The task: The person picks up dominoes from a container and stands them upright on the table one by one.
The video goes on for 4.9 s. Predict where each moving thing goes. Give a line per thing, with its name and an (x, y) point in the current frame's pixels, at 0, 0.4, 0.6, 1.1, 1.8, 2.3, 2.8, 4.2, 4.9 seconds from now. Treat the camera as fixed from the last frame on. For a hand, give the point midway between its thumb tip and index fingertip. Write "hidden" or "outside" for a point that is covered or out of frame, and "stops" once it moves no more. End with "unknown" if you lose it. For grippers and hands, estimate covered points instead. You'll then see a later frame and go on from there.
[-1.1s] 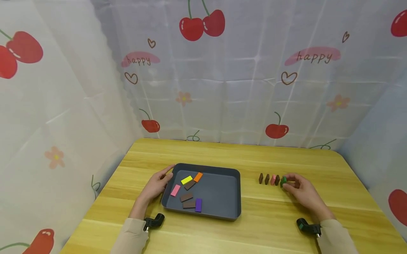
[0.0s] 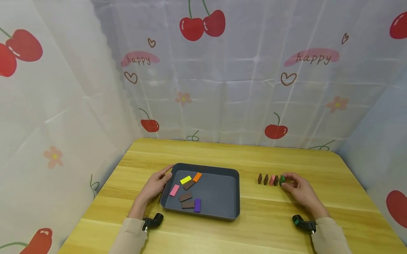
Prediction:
right hand: (282, 180) (282, 180) (284, 179) (285, 176) (249, 172) (231, 169) (222, 168) (198, 175) (197, 179)

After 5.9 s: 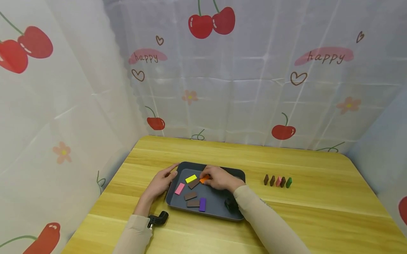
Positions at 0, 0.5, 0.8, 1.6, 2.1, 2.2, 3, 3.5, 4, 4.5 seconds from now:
orange domino: (205, 179) (207, 178) (209, 178) (219, 173) (232, 173) (236, 173) (260, 180) (274, 186) (288, 191) (297, 189)
right hand: (203, 181) (206, 179) (209, 179) (218, 174) (232, 174) (235, 175) (258, 180) (273, 185) (287, 189) (299, 185)

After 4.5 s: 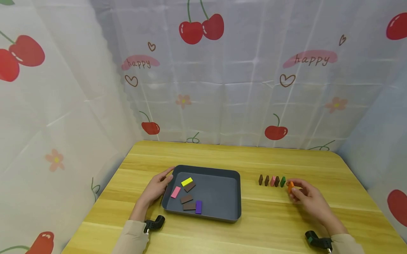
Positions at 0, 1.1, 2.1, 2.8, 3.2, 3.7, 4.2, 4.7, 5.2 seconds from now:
right hand: (292, 184) (289, 179) (293, 177) (290, 175) (271, 177) (249, 174) (224, 170) (208, 170) (198, 174)

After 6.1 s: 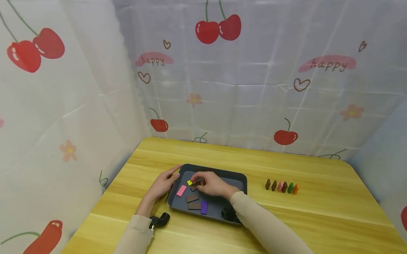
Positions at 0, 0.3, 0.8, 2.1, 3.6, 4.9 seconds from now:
brown domino: (195, 186) (197, 186) (200, 187) (201, 186) (219, 177) (243, 180)
right hand: (196, 185) (197, 186) (198, 189) (200, 188) (215, 179) (241, 181)

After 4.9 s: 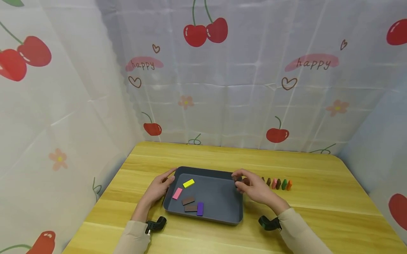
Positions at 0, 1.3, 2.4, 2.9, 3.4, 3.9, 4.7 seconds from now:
brown domino: (237, 179) (262, 193) stops
right hand: (235, 181) (262, 190) (264, 190) (263, 186) (245, 180) (229, 178) (208, 176)

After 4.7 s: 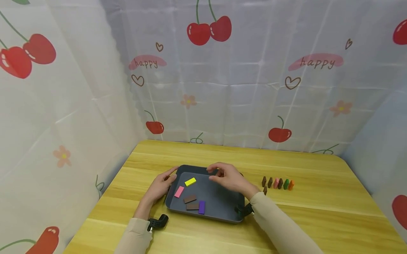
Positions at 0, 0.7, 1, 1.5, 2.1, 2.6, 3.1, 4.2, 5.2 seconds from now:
brown domino: (190, 199) (190, 199) (190, 199) (190, 199) (192, 195) (197, 192) (198, 191) (201, 187) (211, 180)
right hand: (210, 175) (198, 186) (196, 190) (194, 195) (197, 193) (202, 190) (198, 191) (200, 188) (209, 181)

